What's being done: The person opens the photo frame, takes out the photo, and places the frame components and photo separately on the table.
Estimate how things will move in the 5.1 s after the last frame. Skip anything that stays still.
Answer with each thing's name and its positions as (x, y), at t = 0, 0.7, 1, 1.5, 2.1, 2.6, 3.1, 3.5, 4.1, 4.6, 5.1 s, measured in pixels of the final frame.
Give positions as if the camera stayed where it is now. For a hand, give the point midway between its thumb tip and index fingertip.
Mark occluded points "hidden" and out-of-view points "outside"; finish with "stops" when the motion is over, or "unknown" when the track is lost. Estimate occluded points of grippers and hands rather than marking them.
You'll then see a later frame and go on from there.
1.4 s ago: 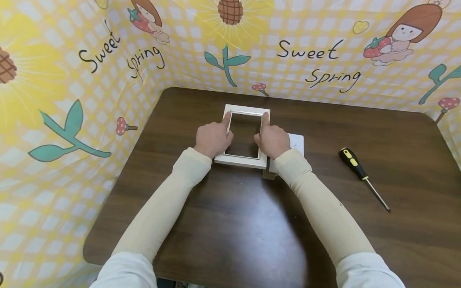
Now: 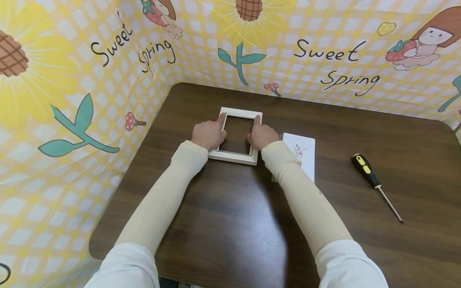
photo of a potted plant: (299, 156) (299, 156) (299, 156) (299, 156) (304, 159) (306, 158) (308, 154) (301, 160) (296, 159) (278, 155) (250, 157)
clear plastic pane: hidden hidden hidden hidden hidden hidden (301, 153) (295, 159) (295, 159) (302, 150) (303, 143)
brown backing board with stand: (274, 178) (274, 178) (274, 178) (274, 178) (276, 176) (275, 175) (276, 173) (266, 182) (260, 183) (247, 179) (222, 184)
left hand: (217, 123) (218, 122) (219, 122) (238, 123) (276, 136) (275, 134) (277, 133) (269, 138) (264, 135) (250, 132) (225, 136)
right hand: (246, 124) (244, 123) (242, 123) (274, 122) (306, 140) (306, 139) (307, 140) (299, 147) (300, 146) (307, 139) (309, 134)

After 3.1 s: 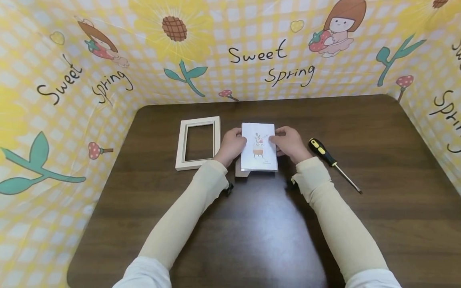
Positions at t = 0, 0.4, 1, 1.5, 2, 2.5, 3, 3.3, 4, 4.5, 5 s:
photo of a potted plant: (259, 147) (250, 154) (243, 154) (227, 153) (204, 161) (201, 163) (201, 162) (201, 163) (200, 172) (202, 182) (208, 185)
clear plastic pane: (259, 148) (253, 154) (254, 154) (258, 145) (262, 139) (256, 145) (255, 147) (254, 147) (250, 145) stops
brown backing board with stand: (242, 172) (232, 182) (224, 184) (212, 183) (190, 193) (187, 195) (187, 195) (187, 196) (185, 207) (182, 218) (190, 195)
left hand: (236, 134) (227, 141) (221, 139) (207, 138) (185, 146) (183, 148) (182, 148) (183, 148) (180, 157) (183, 165) (176, 173)
right hand: (264, 135) (257, 143) (256, 141) (260, 134) (264, 130) (257, 134) (251, 136) (236, 147) (224, 145) (215, 160) (216, 161)

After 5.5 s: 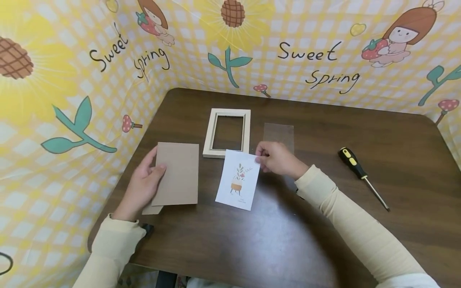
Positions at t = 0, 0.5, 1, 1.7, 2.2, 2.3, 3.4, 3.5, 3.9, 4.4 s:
photo of a potted plant: (238, 180) (227, 195) (226, 196) (226, 197) (222, 196) (222, 197) (234, 195) stops
brown backing board with stand: (176, 174) (168, 179) (167, 180) (171, 180) (174, 182) (175, 182) (208, 184) (216, 187) (232, 189) (263, 198)
left hand: (157, 154) (147, 159) (146, 161) (149, 161) (153, 162) (153, 162) (189, 163) (196, 165) (213, 166) (241, 182)
right hand: (249, 160) (237, 171) (234, 172) (210, 207) (202, 204) (202, 203) (223, 160) (226, 159) (244, 166) (271, 171)

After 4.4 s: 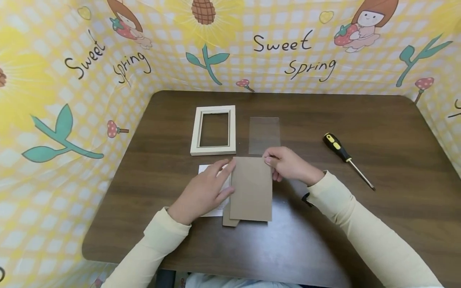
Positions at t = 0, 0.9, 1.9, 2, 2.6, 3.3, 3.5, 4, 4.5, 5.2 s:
white picture frame: (214, 130) (214, 130) (214, 130) (214, 130) (214, 130) (215, 128) (218, 125) (224, 119) stops
photo of a potted plant: (210, 190) (210, 190) (210, 190) (210, 190) (210, 190) (210, 190) (210, 190) (210, 190) (217, 179) hidden
clear plastic pane: (264, 135) (264, 135) (264, 135) (264, 135) (264, 135) (262, 130) (262, 129) (268, 123) stops
brown backing board with stand: (251, 189) (274, 195) (272, 192) (272, 191) (272, 191) (272, 191) (272, 191) (272, 191) (275, 188) hidden
left hand: (228, 176) (256, 205) (253, 193) (253, 192) (243, 183) (231, 158) unknown
right hand: (257, 162) (273, 170) (265, 193) (265, 192) (262, 184) (253, 143) (252, 142) (256, 138) (258, 179) unknown

